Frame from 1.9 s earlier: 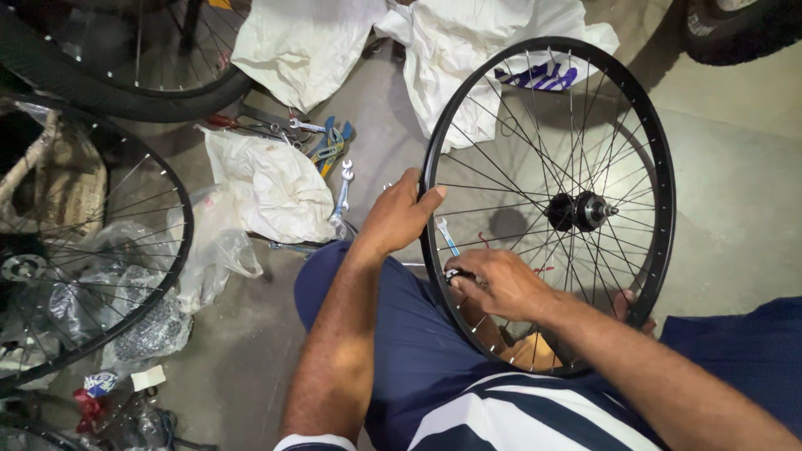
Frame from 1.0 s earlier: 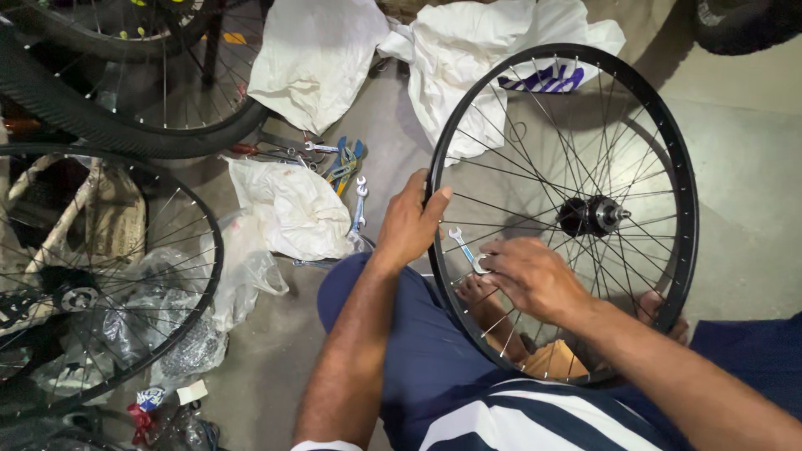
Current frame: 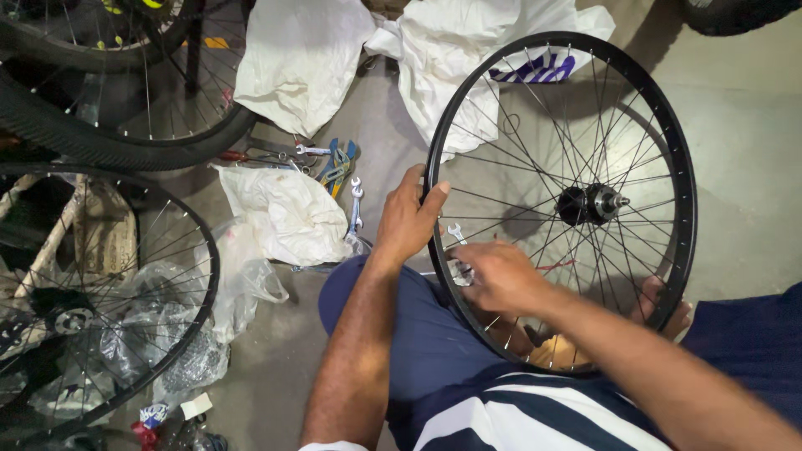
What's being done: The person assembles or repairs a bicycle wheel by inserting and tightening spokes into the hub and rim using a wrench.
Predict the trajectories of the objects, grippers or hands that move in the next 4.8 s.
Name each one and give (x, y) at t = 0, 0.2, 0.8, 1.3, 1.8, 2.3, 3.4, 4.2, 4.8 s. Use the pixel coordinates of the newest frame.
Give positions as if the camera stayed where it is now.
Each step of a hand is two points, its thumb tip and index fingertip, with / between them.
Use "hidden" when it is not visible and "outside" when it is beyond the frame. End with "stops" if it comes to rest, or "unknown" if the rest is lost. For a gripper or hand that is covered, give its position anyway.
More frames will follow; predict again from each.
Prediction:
black spoked bicycle wheel: (561, 203) (562, 203) (563, 201) (558, 203) (558, 203) (557, 204) (558, 209) (554, 220) (553, 203)
small round metal spoke wrench: (461, 272) (463, 274) (464, 270) (464, 272) (462, 275) (461, 278) (462, 279) (464, 299) (461, 277)
left hand: (446, 185)/(428, 170) (448, 184)/(431, 168) (446, 185)/(431, 169) (449, 185)/(428, 166) (449, 187)/(429, 168) (450, 189)/(431, 167) (443, 189)/(432, 177) (457, 151)/(438, 147) (435, 204)/(416, 202)
right hand: (468, 291)/(459, 262) (464, 287)/(478, 264) (466, 294)/(455, 260) (463, 282)/(462, 252) (461, 283)/(459, 275) (468, 287)/(466, 267) (474, 295)/(478, 278) (470, 315)/(474, 300) (470, 285)/(465, 271)

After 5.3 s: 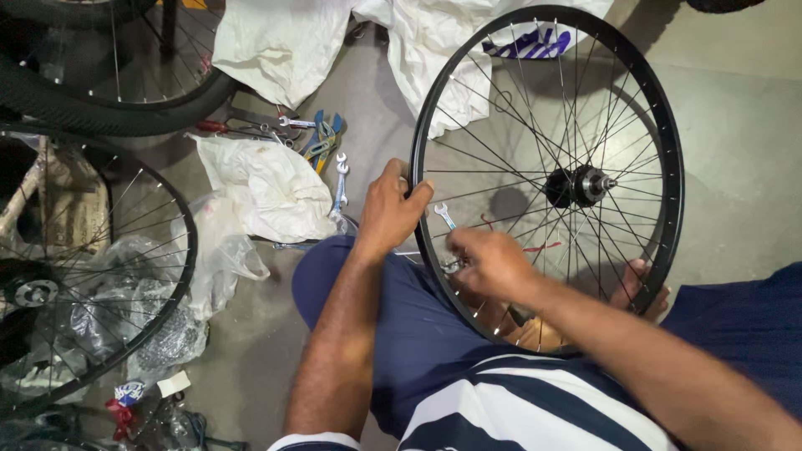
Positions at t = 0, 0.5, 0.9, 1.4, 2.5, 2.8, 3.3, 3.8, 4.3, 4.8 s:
right hand: (458, 271)/(451, 247) (464, 280)/(455, 254) (460, 282)/(455, 254) (463, 278)/(453, 248) (455, 277)/(460, 255) (457, 279)/(460, 262) (454, 274)/(456, 259) (457, 279)/(448, 270) (451, 268)/(448, 257) (449, 264)/(445, 252)

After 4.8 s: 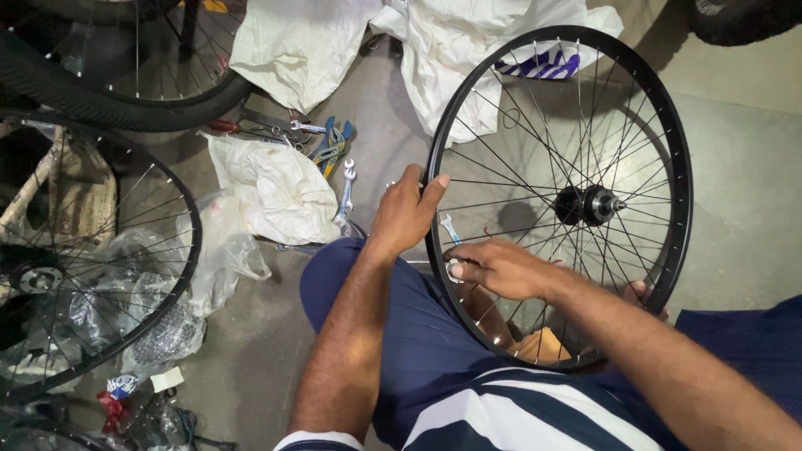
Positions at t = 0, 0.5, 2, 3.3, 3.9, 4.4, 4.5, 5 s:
left hand: (444, 180)/(420, 184) (443, 180)/(422, 181) (437, 170)/(420, 151) (445, 172)/(428, 151) stops
right hand: (454, 272)/(450, 260) (456, 277)/(450, 263) (465, 282)/(456, 275) (461, 293)/(450, 262) (455, 288)/(460, 258) (462, 296)/(462, 277) (464, 285)/(467, 274) (454, 285)/(457, 266)

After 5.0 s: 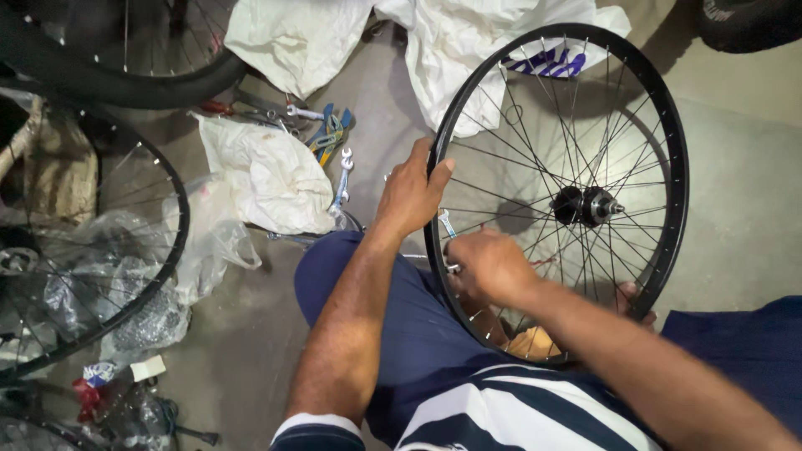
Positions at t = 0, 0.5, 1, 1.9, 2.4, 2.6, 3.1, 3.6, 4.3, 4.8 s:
small round metal spoke wrench: (452, 268) (452, 272) (453, 271) (453, 271) (484, 297) (476, 263) (466, 269) (459, 274) stops
left hand: (449, 163)/(429, 141) (449, 165)/(434, 149) (451, 164)/(433, 148) (451, 158)/(434, 152) (448, 165)/(434, 159) (446, 165)/(430, 164) (448, 165)/(431, 170) stops
right hand: (452, 278)/(456, 260) (455, 283)/(463, 261) (466, 285)/(460, 265) (462, 279)/(463, 268) (486, 308)/(485, 297) (485, 279)/(480, 261) (456, 283)/(456, 271) (466, 293)/(467, 274) (465, 285)/(464, 265) (466, 293)/(463, 274)

